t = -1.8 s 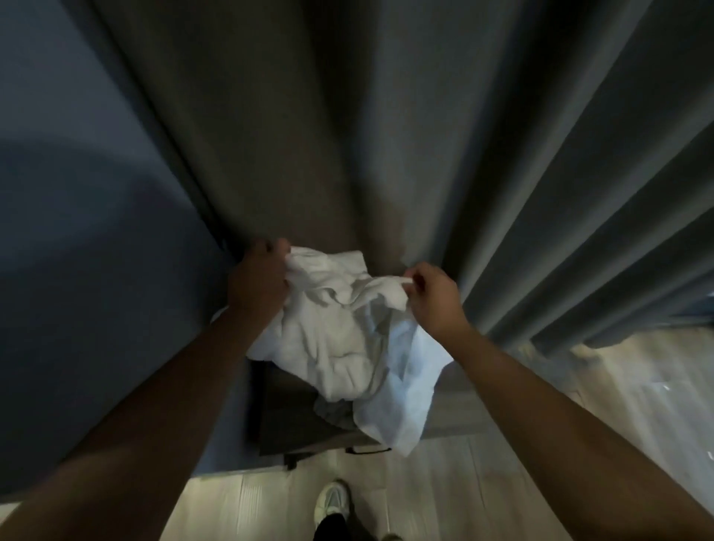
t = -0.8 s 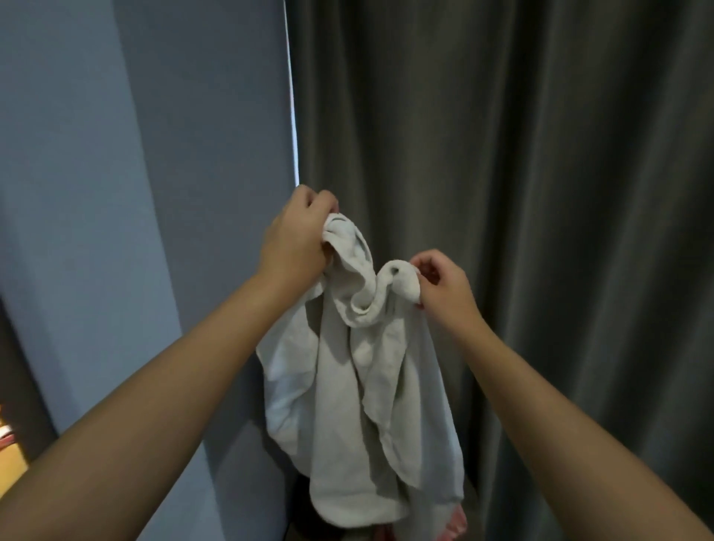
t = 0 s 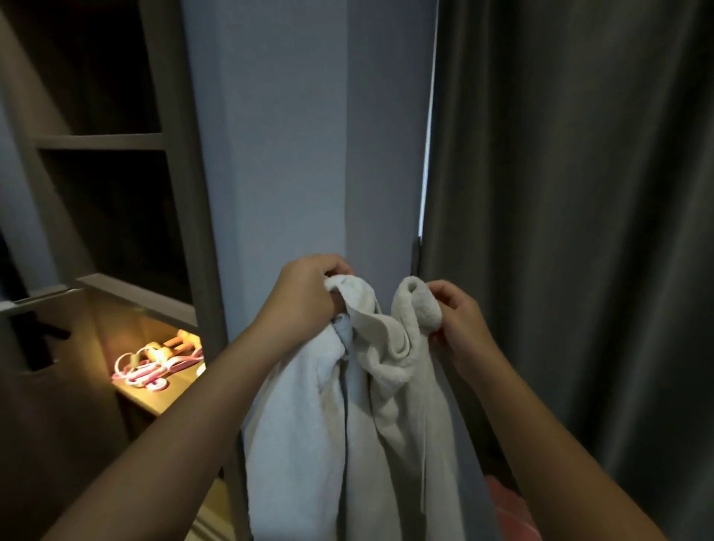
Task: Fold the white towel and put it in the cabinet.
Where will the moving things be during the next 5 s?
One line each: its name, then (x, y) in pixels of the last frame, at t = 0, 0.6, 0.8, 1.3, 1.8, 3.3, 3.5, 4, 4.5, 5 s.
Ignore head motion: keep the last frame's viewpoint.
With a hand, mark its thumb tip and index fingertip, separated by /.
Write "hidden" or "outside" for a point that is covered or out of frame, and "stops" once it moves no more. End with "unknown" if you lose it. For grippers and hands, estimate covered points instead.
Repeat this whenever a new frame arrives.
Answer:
white towel: (363, 418) (159, 433) (131, 427) (120, 407) (128, 385) outside outside outside (98, 381) (94, 373)
left hand: (338, 296)/(353, 286) (185, 339)/(193, 335) (163, 337)/(157, 338) (132, 317)/(123, 340) (131, 322)/(119, 339) (13, 382)/(11, 394) outside (16, 356)/(5, 371) (139, 331)/(138, 340) (129, 331)/(129, 342)
right hand: (416, 299)/(412, 301) (253, 340)/(247, 341) (221, 349)/(224, 348) (169, 335)/(168, 336) (152, 329)/(155, 331) (20, 399)/(30, 398) outside (7, 377)/(8, 380) (133, 336)/(127, 339) (119, 335)/(113, 337)

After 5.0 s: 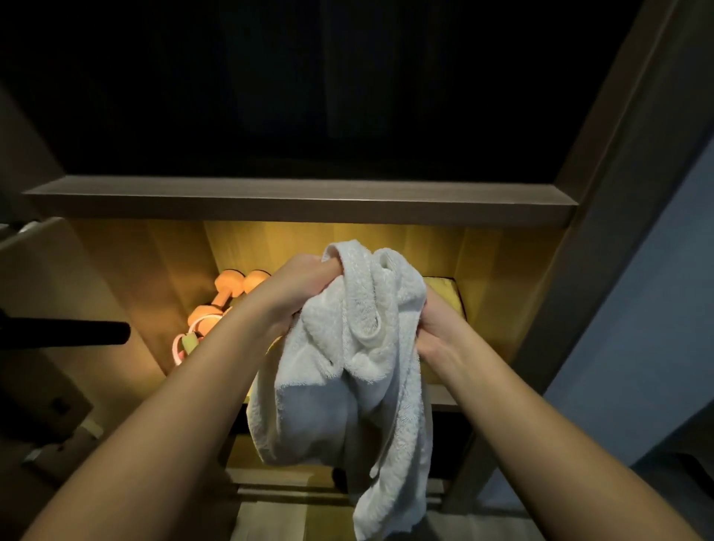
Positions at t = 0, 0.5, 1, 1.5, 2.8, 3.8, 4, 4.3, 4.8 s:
white towel: (346, 374) outside outside outside outside outside outside outside outside
left hand: (355, 259)/(352, 285) (346, 392)/(354, 429) outside outside outside outside outside outside outside
right hand: (369, 271)/(369, 278) (377, 443)/(347, 448) outside outside outside outside outside outside outside

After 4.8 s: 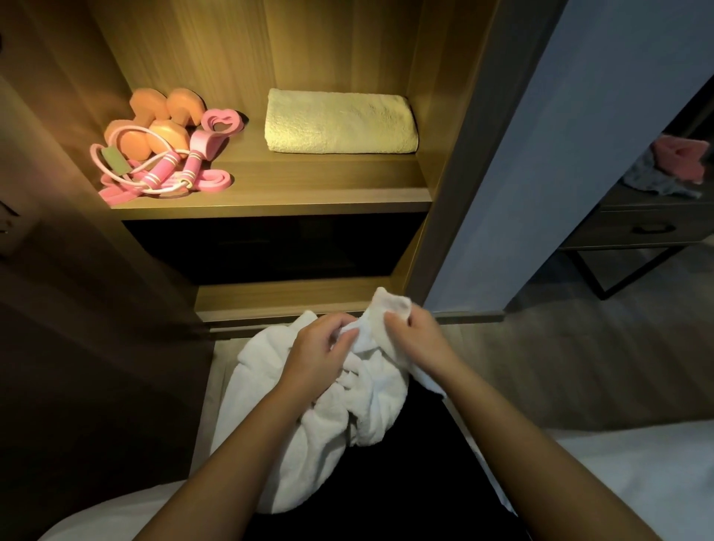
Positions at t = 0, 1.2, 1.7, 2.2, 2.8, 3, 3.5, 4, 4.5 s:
white towel: (340, 402) (340, 404) (331, 404) (322, 412) (320, 412) (323, 408) (325, 392) (322, 399) (329, 389)
left hand: (355, 329)/(360, 329) (363, 358)/(351, 357) (346, 340)/(351, 342) (356, 367)/(370, 350) (345, 327)/(344, 336) (340, 326)/(336, 332) (320, 322)/(316, 345) (345, 336)/(339, 353) (334, 352)/(320, 367)
right hand: (388, 314)/(381, 317) (445, 278)/(435, 278) (397, 303)/(385, 298) (375, 327)/(378, 333) (344, 341)/(339, 320) (358, 333)/(358, 335) (371, 316)/(372, 299) (354, 328)/(347, 299) (412, 292)/(411, 307)

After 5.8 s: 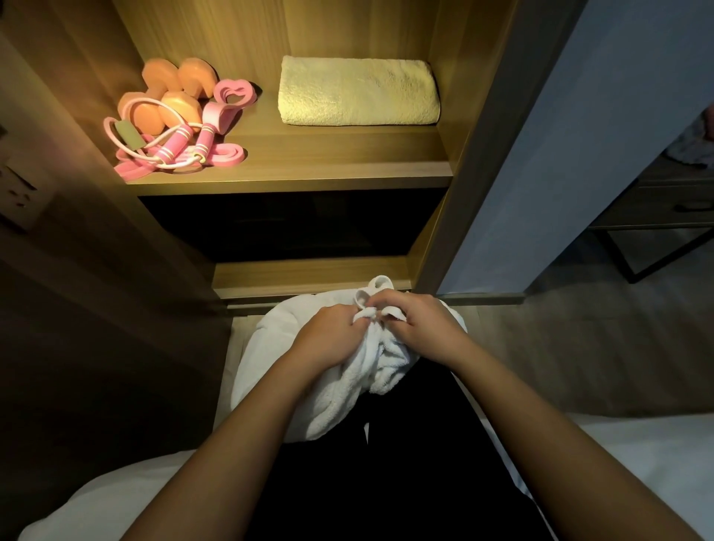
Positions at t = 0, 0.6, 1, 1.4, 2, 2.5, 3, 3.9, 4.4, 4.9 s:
white towel: (340, 374) (338, 366) (346, 311) (367, 244) (367, 225) (365, 211) (357, 224) (362, 197) (344, 228) (366, 208)
left hand: (366, 310)/(363, 329) (355, 313)/(359, 320) (335, 257)/(314, 281) (292, 147)/(292, 159) (349, 91)/(323, 113) (304, 6)/(295, 32) (360, 2)/outside (246, 52)/(227, 85) outside (265, 76)/(241, 104)
right hand: (379, 318)/(363, 304) (385, 307)/(373, 298) (416, 257)/(400, 239) (439, 140)/(425, 110) (413, 42)/(408, 50) (384, 56)/outside (350, 66)/(348, 78) outside (335, 37)/(310, 13) outside/(423, 4)

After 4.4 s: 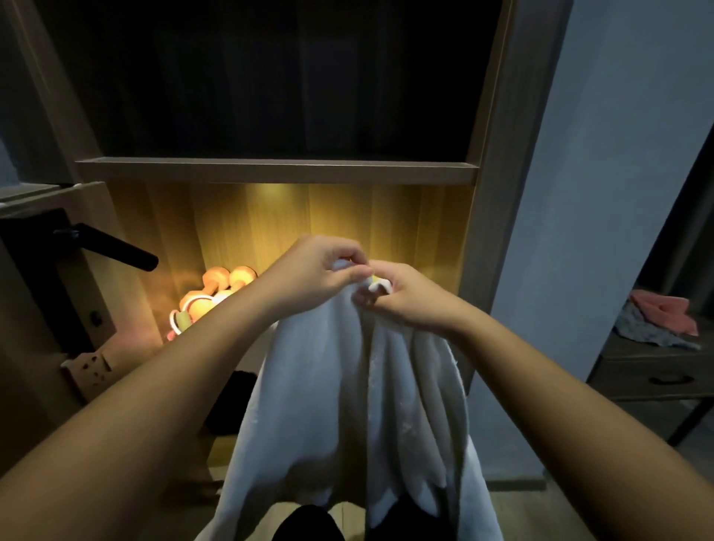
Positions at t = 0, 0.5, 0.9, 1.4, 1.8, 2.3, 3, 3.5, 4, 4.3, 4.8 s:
white towel: (357, 413) (372, 394) (360, 374) (352, 395) (343, 381) (335, 355) (366, 370) (359, 377) (356, 391) (350, 386) (333, 384)
left hand: (373, 269)/(371, 276) (308, 307)/(290, 323) (252, 296)/(238, 305) (263, 210)/(265, 217) (327, 213)/(326, 233) (341, 190)/(346, 209) (359, 230)/(366, 252) (352, 244)/(373, 262) (339, 238)/(349, 254) (279, 197)/(295, 215) (245, 197)/(261, 211)
right hand: (354, 297)/(339, 284) (418, 263)/(402, 271) (439, 252)/(427, 256) (434, 269)/(429, 272) (373, 228)/(364, 225) (344, 209)/(352, 216) (359, 243)/(365, 243) (359, 252)/(364, 252) (358, 305)/(363, 302) (372, 370)/(372, 372) (452, 452)/(455, 443)

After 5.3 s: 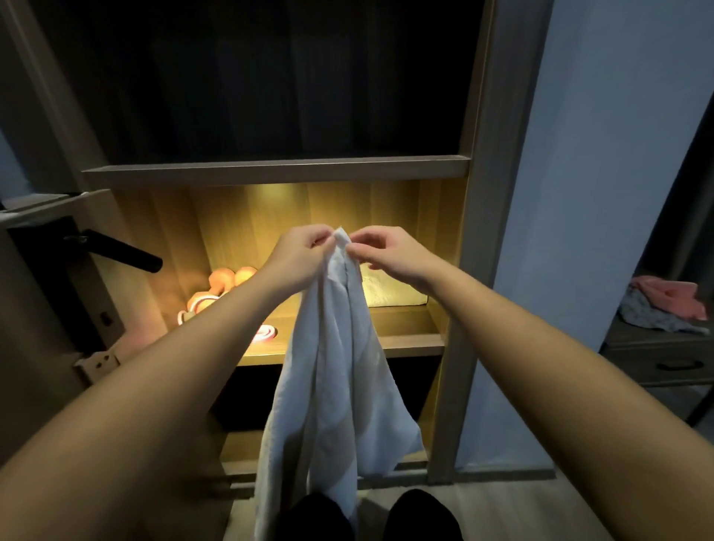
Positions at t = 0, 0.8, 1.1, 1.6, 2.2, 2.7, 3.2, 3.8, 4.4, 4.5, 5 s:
white towel: (332, 385) (382, 383) (408, 379) (417, 368) (411, 354) (426, 353) (424, 344) (410, 334) (431, 371) (426, 373) (357, 394)
left hand: (333, 235)/(342, 248) (375, 269)/(366, 257) (397, 284)/(394, 293) (401, 316)/(373, 323) (371, 297)/(373, 308) (409, 288)/(415, 292) (403, 286)/(402, 301) (373, 335)/(353, 338) (352, 366)/(334, 363) (352, 361)/(334, 358) (362, 303)/(340, 304)
right hand: (347, 248)/(343, 247) (369, 224)/(370, 231) (388, 218)/(390, 225) (441, 189)/(441, 196) (427, 172)/(426, 182) (397, 179)/(395, 196) (442, 174)/(440, 188) (454, 165)/(448, 175) (489, 185)/(484, 200) (499, 186)/(494, 200) (377, 291)/(372, 262)

